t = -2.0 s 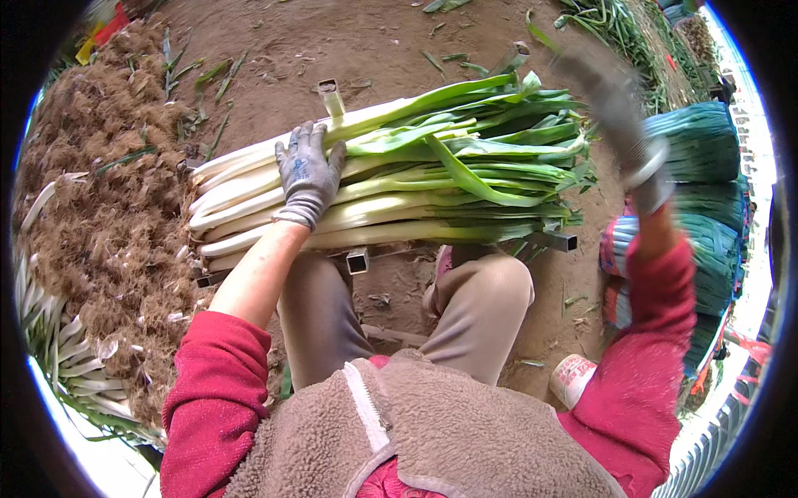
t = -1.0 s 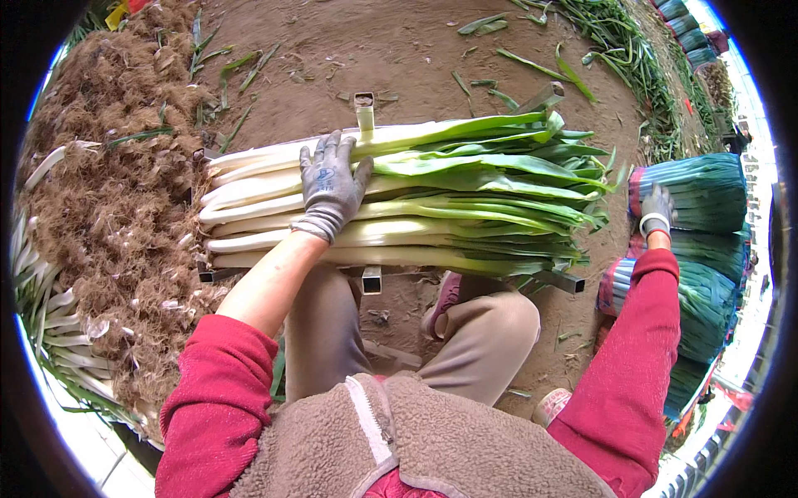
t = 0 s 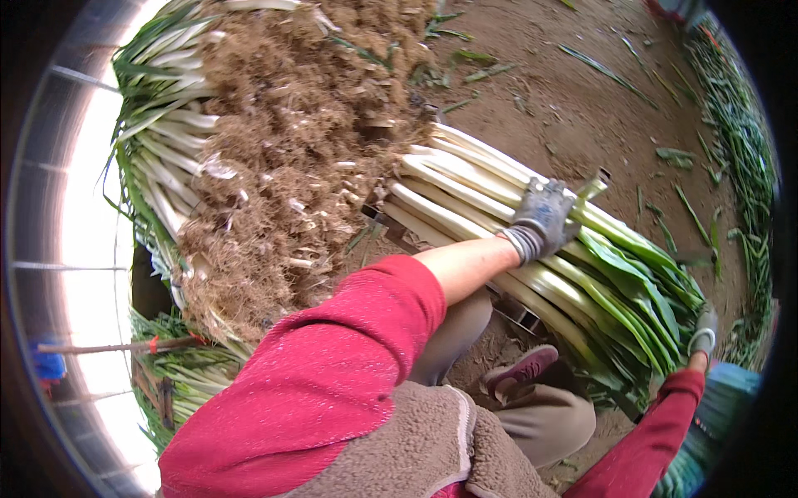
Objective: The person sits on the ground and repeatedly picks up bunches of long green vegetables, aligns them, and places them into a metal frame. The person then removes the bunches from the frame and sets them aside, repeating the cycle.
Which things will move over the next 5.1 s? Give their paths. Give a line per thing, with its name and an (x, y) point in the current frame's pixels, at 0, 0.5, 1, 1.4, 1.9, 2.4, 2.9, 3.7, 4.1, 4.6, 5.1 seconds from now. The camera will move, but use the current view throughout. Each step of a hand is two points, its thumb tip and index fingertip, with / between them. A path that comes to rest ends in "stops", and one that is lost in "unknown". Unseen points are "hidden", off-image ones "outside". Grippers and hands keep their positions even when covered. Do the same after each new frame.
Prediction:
bunch of leeks: hidden hidden (185, 174) (185, 174) (185, 174) (185, 174) (185, 174) (181, 168) (191, 169) (186, 174) (180, 193)
left hand: (578, 225)/(568, 195) (557, 215)/(557, 185) (476, 164)/(468, 145) (406, 275)/(408, 255) (186, 229)/(183, 215) (167, 258)/(167, 238) (180, 213)/(182, 185) (166, 194)/(177, 165) (188, 187)/(192, 159) (184, 193)/(192, 171) (176, 210)/(193, 186)
right hand: (707, 296)/(704, 298) (610, 242)/(625, 225) (611, 238)/(626, 224) (590, 226)/(599, 207) (482, 266)/(485, 255) (478, 271)/(481, 262) (476, 266)/(482, 257) (459, 268)/(467, 258) (455, 266)/(462, 254) (447, 267)/(455, 255) (444, 268)/(451, 255)

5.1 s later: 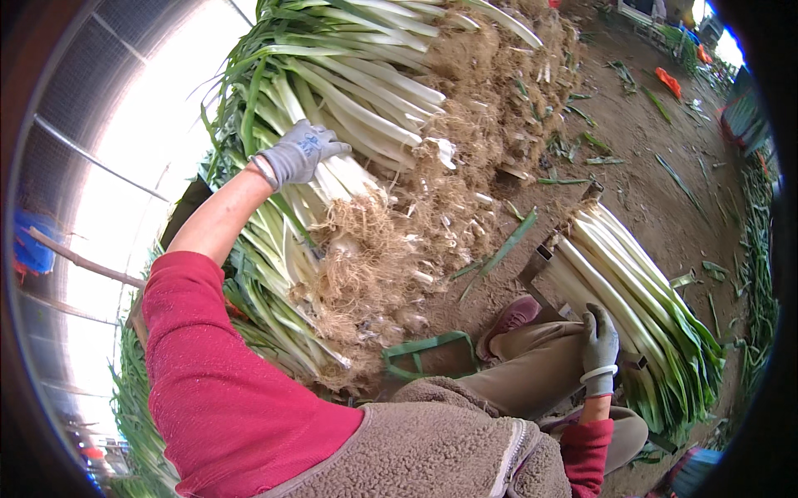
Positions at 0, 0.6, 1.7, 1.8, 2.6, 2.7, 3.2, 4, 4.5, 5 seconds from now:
bunch of leeks: (309, 147) (321, 167) (751, 338) (751, 303) hidden (743, 319) (690, 308) (647, 300) (646, 298) (644, 311)
left hand: (314, 163)/(349, 147) (329, 208)/(343, 194) unknown
right hand: (589, 315)/(590, 306) (603, 325)/(603, 316) unknown

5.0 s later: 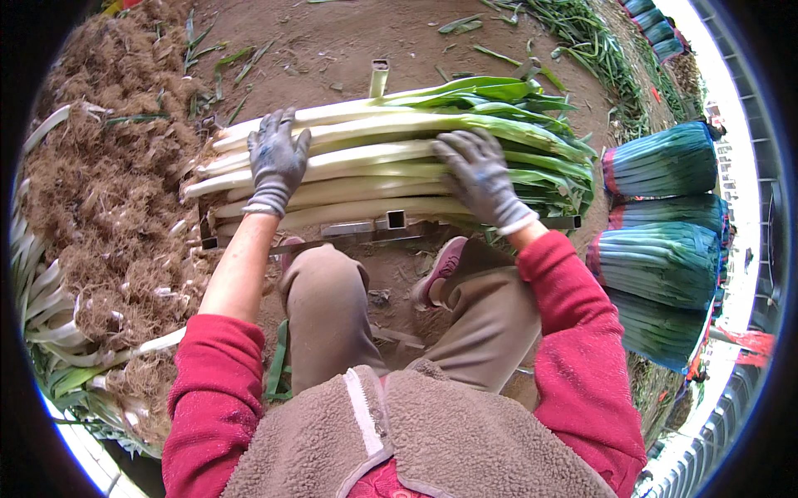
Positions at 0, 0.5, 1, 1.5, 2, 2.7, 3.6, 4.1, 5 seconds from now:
single leek: hidden hidden hidden hidden (353, 111) (364, 57) (357, 95) (362, 97) (395, 94)
torn green leek leaf: hidden hidden (470, 138) (627, 24) hidden hidden hidden hidden hidden
left hand: (307, 133)/(290, 109) (358, 135)/(336, 107) (394, 138)/(385, 109) (401, 131)/(387, 101) (396, 135)/(393, 112) (232, 187)/(218, 175) (308, 136)/(302, 126) (306, 140)/(298, 125) (290, 132)/(281, 113)
right hand: (445, 174)/(437, 143) (516, 130)/(526, 112) (469, 156)/(475, 152) (616, 48)/(631, 25) (450, 132)/(433, 110) (487, 62)/(464, 39) (418, 95)/(411, 80) (407, 96)/(410, 88) (427, 85)/(430, 61)

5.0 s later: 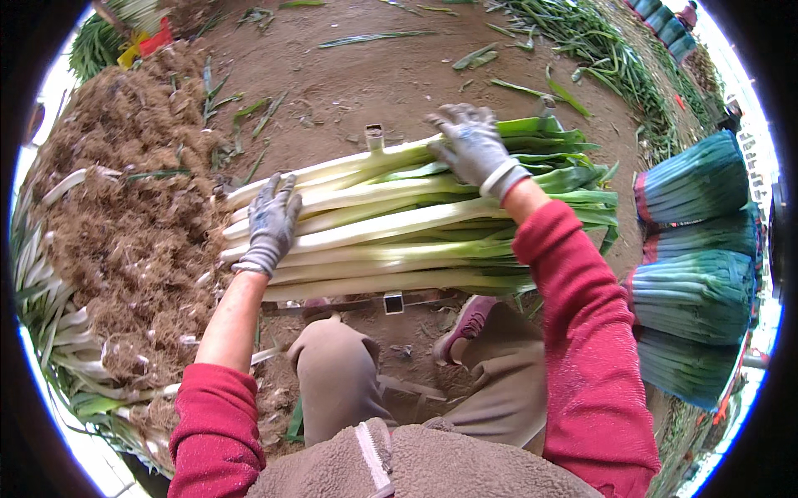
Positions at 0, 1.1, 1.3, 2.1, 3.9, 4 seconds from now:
single leek: (156, 393) (156, 393) (161, 396) (91, 460) (87, 374) (87, 376)
left hand: (298, 198)/(290, 178) (280, 388)/(267, 371) (247, 366)/(233, 347) (195, 431)/(184, 418) (107, 386)/(100, 381) (109, 393)/(102, 388)
right hand: (432, 142)/(434, 113) (425, 207)/(425, 171) (375, 331)/(351, 297) (346, 372)/(328, 356) (318, 378)/(300, 366) (318, 379)/(301, 367)

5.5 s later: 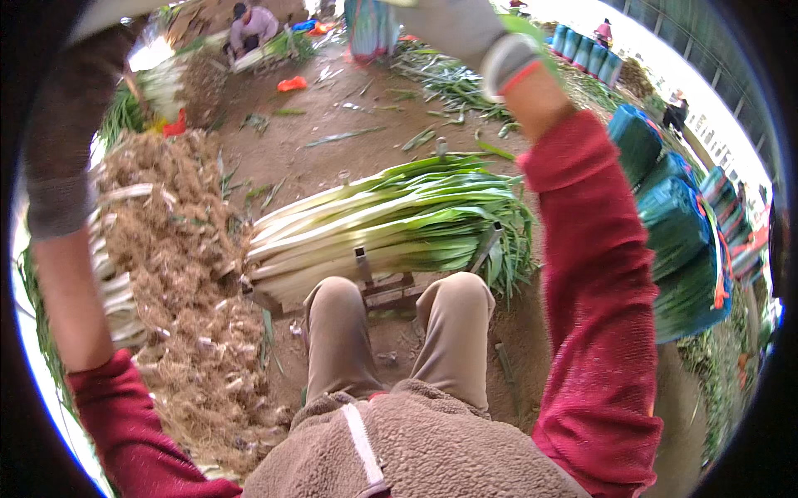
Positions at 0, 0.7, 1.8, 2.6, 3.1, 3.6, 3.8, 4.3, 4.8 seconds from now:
single leek: (399, 4) (336, 219) (333, 223) hidden hidden hidden hidden hidden hidden
single leek: hidden hidden (329, 209) (340, 221) (337, 195) (345, 225) (349, 224) (374, 223) (374, 223)
left hand: (143, 71)/(149, 55) (274, 244)/(287, 247) (300, 252)/(290, 252) (298, 269)/(293, 256) (297, 243)/(294, 233) (295, 249)/(284, 234) (306, 231)/(298, 220) (307, 228)/(301, 221) (320, 222)/(315, 213)
right hand: (378, 6)/outside (381, 214)/(349, 199) (376, 215)/(362, 200) (360, 217)/(352, 213) (355, 192)/(344, 182) (337, 224)/(343, 217) (336, 224)/(337, 215) (402, 193)/(405, 192) (421, 190)/(425, 176)

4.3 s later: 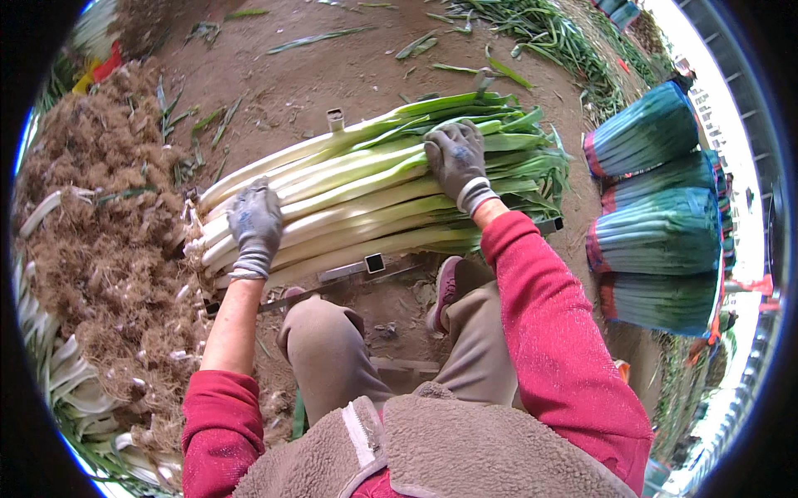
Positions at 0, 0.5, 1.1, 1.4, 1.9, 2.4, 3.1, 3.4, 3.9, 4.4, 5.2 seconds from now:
single leek: hidden hidden hidden hidden hidden hidden hidden (47, 353) (48, 347) (48, 351) (60, 378)
left hand: (278, 193)/(267, 179) (296, 185)/(288, 169) (298, 188)/(292, 176) (300, 185)/(294, 176) (312, 182)/(305, 184) (320, 174)/(310, 165) (55, 308)/(46, 300) (51, 355)/(45, 343) (46, 347)/(42, 335) (45, 343)/(42, 336) (62, 386)/(55, 375)
right hand: (428, 148)/(431, 144) (450, 139)/(455, 117) (503, 147)/(507, 143) (562, 123)/(552, 123) (430, 154)/(426, 149) (376, 152)/(368, 129) (373, 166)/(372, 139) (380, 165)/(381, 139) (386, 164)/(391, 138) (386, 164)/(388, 138) (383, 160)/(384, 134)

